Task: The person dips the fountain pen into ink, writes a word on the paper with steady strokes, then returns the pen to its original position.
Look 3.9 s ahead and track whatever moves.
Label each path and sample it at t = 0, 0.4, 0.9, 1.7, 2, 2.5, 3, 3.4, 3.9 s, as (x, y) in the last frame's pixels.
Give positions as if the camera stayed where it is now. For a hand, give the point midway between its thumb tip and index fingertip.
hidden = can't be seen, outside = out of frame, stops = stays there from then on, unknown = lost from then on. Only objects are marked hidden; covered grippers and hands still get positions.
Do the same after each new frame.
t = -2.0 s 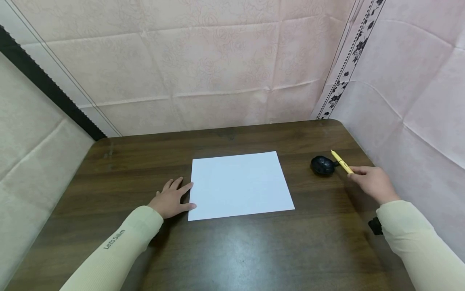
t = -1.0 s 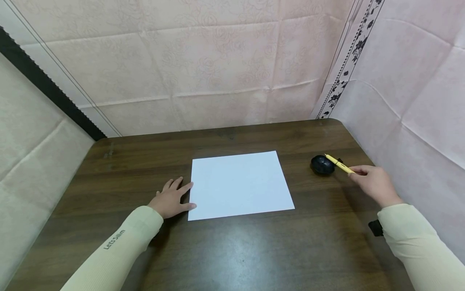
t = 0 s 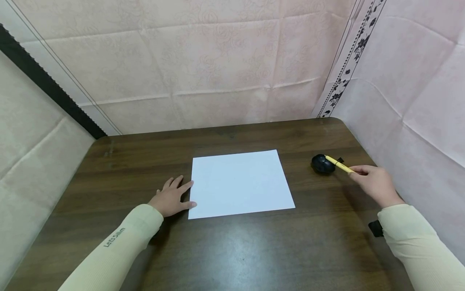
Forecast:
right hand: (348, 171) (345, 171) (344, 170) (343, 170) (343, 170) (342, 168) (341, 164) (342, 160) (343, 158)

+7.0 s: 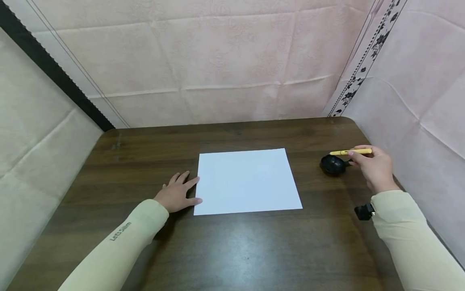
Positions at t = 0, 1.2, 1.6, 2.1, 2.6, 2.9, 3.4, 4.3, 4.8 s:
yellow fountain pen: (350, 152) (325, 147) (317, 146) (308, 146) (296, 148) (290, 148) (278, 148) (264, 151) (257, 154)
right hand: (349, 150) (325, 144) (317, 143) (308, 143) (296, 144) (289, 145) (278, 145) (263, 149) (256, 153)

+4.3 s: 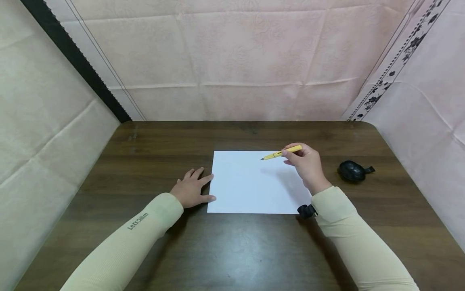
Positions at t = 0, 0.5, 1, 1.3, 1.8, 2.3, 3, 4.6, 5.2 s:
yellow fountain pen: (282, 153) (274, 156) (269, 157) (266, 158) stops
right hand: (281, 150) (273, 154) (268, 156) (264, 155) (261, 155) (260, 156) (260, 157) (263, 158) (264, 158)

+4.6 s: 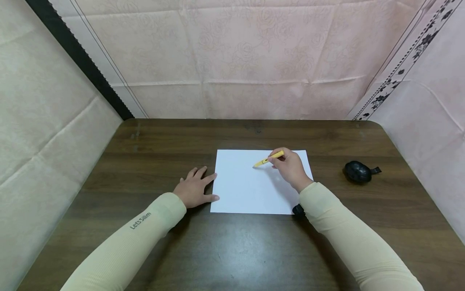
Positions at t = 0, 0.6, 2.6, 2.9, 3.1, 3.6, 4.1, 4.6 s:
yellow fountain pen: (269, 159) (269, 160) (278, 159) (279, 159) (281, 159) (284, 159) (287, 159) (290, 159)
right hand: (268, 158) (269, 158) (278, 158) (279, 158) (281, 158) (284, 158) (287, 158) (290, 158)

